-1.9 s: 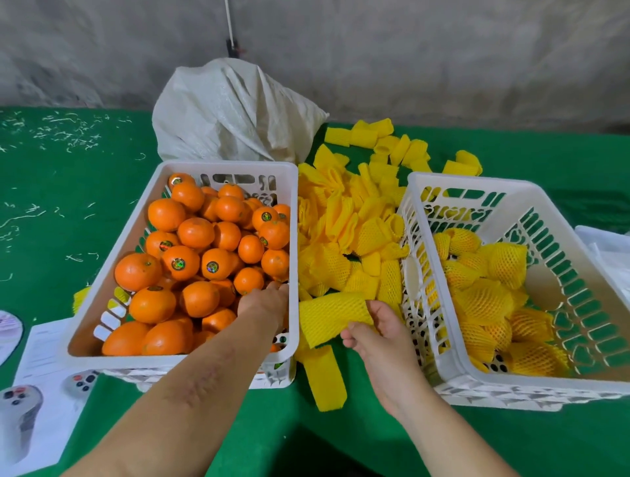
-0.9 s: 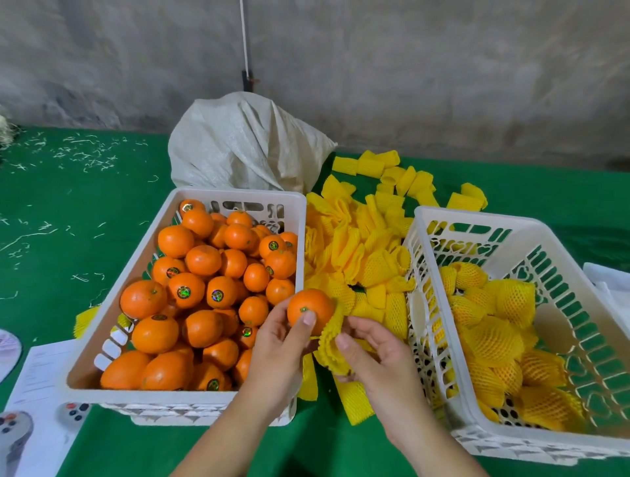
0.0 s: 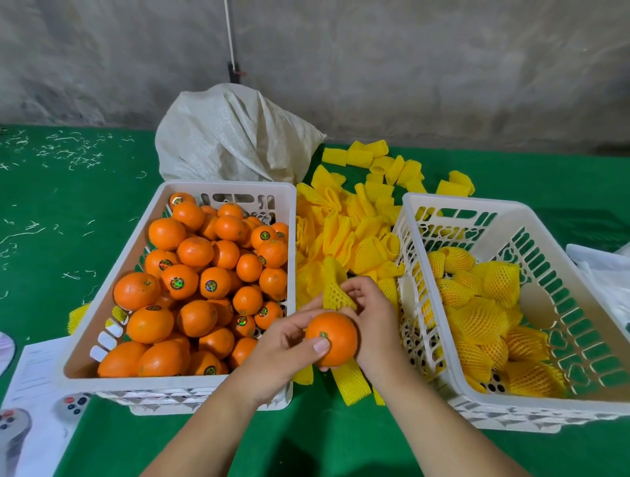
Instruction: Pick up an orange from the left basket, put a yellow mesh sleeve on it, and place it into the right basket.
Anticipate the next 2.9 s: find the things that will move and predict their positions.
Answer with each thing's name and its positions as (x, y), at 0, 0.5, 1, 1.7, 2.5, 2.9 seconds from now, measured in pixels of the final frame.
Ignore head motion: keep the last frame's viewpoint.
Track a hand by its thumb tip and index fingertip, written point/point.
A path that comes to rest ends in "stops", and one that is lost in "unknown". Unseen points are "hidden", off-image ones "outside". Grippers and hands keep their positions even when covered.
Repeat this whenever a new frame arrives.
orange: (332, 338) (317, 311) (318, 305) (307, 295) (298, 301) (289, 292)
yellow mesh sleeve: (337, 292) (330, 283) (325, 278) (308, 290) (299, 297) (290, 289)
left hand: (331, 331)/(340, 312) (330, 313)/(294, 290) (324, 321)/(315, 283) (322, 319)/(292, 285) (304, 315)/(296, 287) (296, 308)/(283, 283)
right hand: (342, 310)/(341, 293) (343, 297)/(343, 293) (340, 304)/(323, 282) (348, 308)/(338, 291) (310, 339)/(334, 291) (300, 351)/(308, 301)

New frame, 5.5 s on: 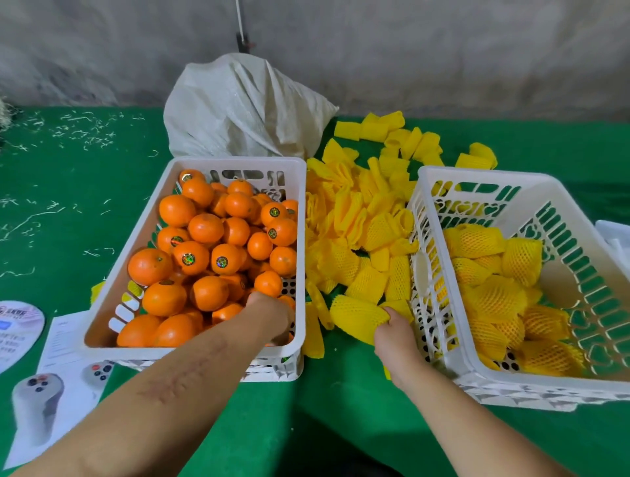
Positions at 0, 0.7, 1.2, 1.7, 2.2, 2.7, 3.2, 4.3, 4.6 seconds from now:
orange: (285, 306) (358, 310) (348, 281) (335, 281) (336, 279) (332, 273) (324, 274) (389, 282) (496, 253)
yellow mesh sleeve: (358, 318) (359, 273) (362, 259) (341, 253) (341, 260) (335, 264) (326, 271) (389, 284) (496, 250)
left hand: (273, 334)/(271, 325) (360, 310)/(367, 289) (358, 283)/(325, 254) (346, 286)/(333, 249) (347, 281)/(326, 269) (348, 289)/(319, 256) (343, 281)/(314, 245) (397, 337)/(370, 260) (280, 257)/(278, 247)
right hand: (380, 325)/(368, 302) (359, 275)/(360, 276) (380, 280)/(377, 273) (359, 275)/(357, 263) (366, 280)/(377, 252) (359, 292)/(360, 280) (359, 304)/(354, 287) (378, 259)/(380, 246) (465, 238)/(519, 229)

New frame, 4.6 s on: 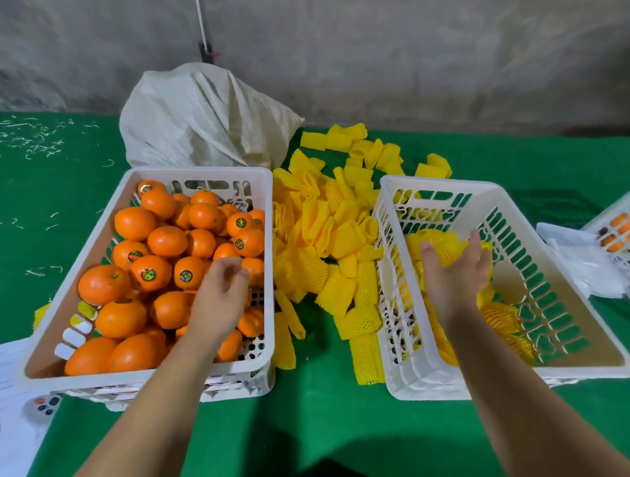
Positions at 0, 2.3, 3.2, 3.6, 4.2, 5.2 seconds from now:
orange: (250, 323) (249, 333) (303, 300) (298, 286) (293, 279) (298, 284)
yellow mesh sleeve: hidden (308, 311) (313, 268) (317, 258) (305, 252) (300, 268)
left hand: (247, 268)/(245, 258) (251, 334)/(239, 337) (305, 292)/(313, 278) (316, 287)/(294, 250) (311, 293)/(289, 256) (314, 301)/(277, 263)
right hand: (424, 243)/(470, 233) (331, 307)/(334, 302) (323, 293)/(318, 269) (333, 277)/(331, 272) (318, 281)/(310, 259) (323, 298)/(328, 280)

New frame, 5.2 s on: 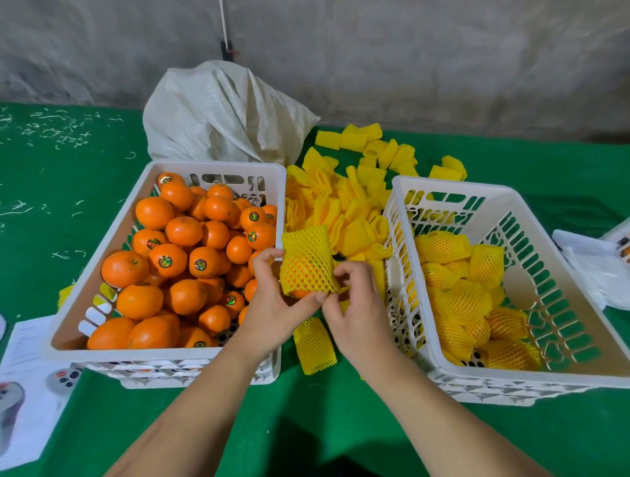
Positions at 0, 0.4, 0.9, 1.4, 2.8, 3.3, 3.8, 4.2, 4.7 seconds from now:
orange: (306, 275) (300, 272) (305, 269) (333, 270) hidden hidden hidden hidden hidden
yellow mesh sleeve: (308, 261) (302, 263) (307, 266) (333, 270) hidden hidden hidden hidden hidden
orange: hidden hidden hidden hidden hidden hidden (247, 333) (321, 274) (329, 287)
yellow mesh sleeve: (314, 345) (314, 345) (314, 345) (314, 345) (314, 345) (313, 338) (329, 329) (354, 280) (348, 264)
left hand: (321, 292)/(286, 255) (318, 286)/(283, 257) (312, 283)/(289, 254) (330, 298)/(307, 244) unknown
right hand: (329, 291)/(335, 273) (330, 292)/(326, 282) (336, 294)/(332, 276) (310, 284)/(344, 248) (342, 349)/(334, 328) (320, 355)/(316, 347) (339, 321)/(340, 328) (360, 281)/(370, 288) (354, 276)/(357, 275)

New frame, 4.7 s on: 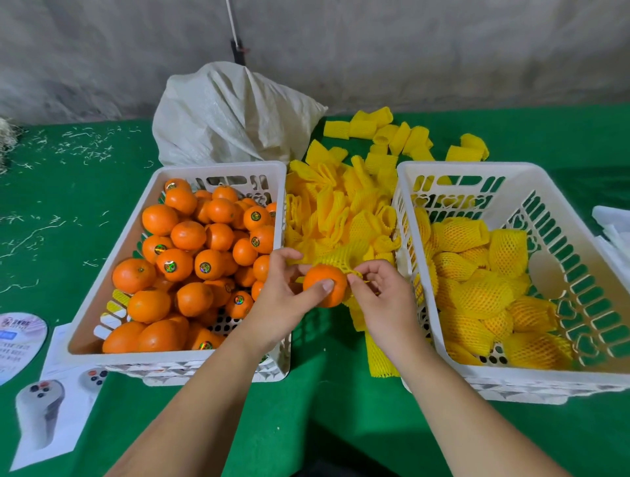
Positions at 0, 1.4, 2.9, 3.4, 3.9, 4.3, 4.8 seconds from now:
orange: (325, 285) (302, 270) (493, 263) (436, 248) stops
yellow mesh sleeve: (340, 262) (301, 261) (493, 263) (436, 248) stops
orange: hidden hidden hidden hidden (253, 284) (315, 274) (330, 297)
yellow mesh sleeve: (380, 357) (380, 357) (380, 357) (380, 357) (380, 357) (374, 345) (367, 330)
left hand: (331, 282)/(312, 257) (323, 292)/(298, 249) (273, 285)/(261, 272) unknown
right hand: (349, 273)/(352, 272) (319, 297)/(326, 256) (458, 247)/(529, 273) (368, 313)/(367, 281) (388, 383)/(381, 360) (383, 369)/(370, 324) (382, 330)/(375, 316)

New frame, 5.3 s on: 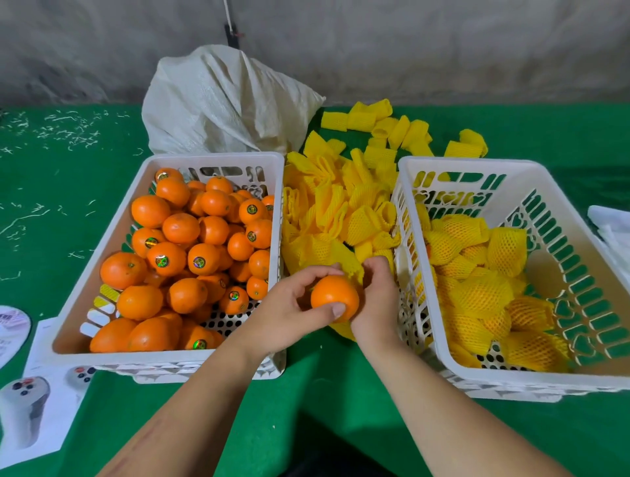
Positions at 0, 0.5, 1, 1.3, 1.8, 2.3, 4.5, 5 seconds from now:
orange: (335, 297) (331, 292) (308, 272) (311, 268) (318, 261) (319, 263) (448, 276) (448, 276)
yellow mesh sleeve: (352, 272) (334, 257) (322, 257) (313, 253) (317, 257) (318, 261) (448, 275) (448, 275)
yellow mesh sleeve: (373, 309) (373, 309) (373, 309) (373, 309) (373, 309) (373, 309) (373, 309) (340, 315)
left hand: (343, 307)/(346, 274) (339, 294)/(340, 275) (319, 276)/(311, 241) (318, 290)/(311, 241) (316, 279)/(306, 252) (325, 289)/(295, 244) (264, 304)/(258, 276) (263, 291)/(251, 250)
right hand: (354, 274)/(359, 278) (346, 272)/(345, 261) (333, 288)/(330, 277) (335, 276)/(319, 262) (332, 289)/(342, 246) (308, 277)/(335, 246) (357, 283)/(365, 238) (346, 321)/(353, 303)

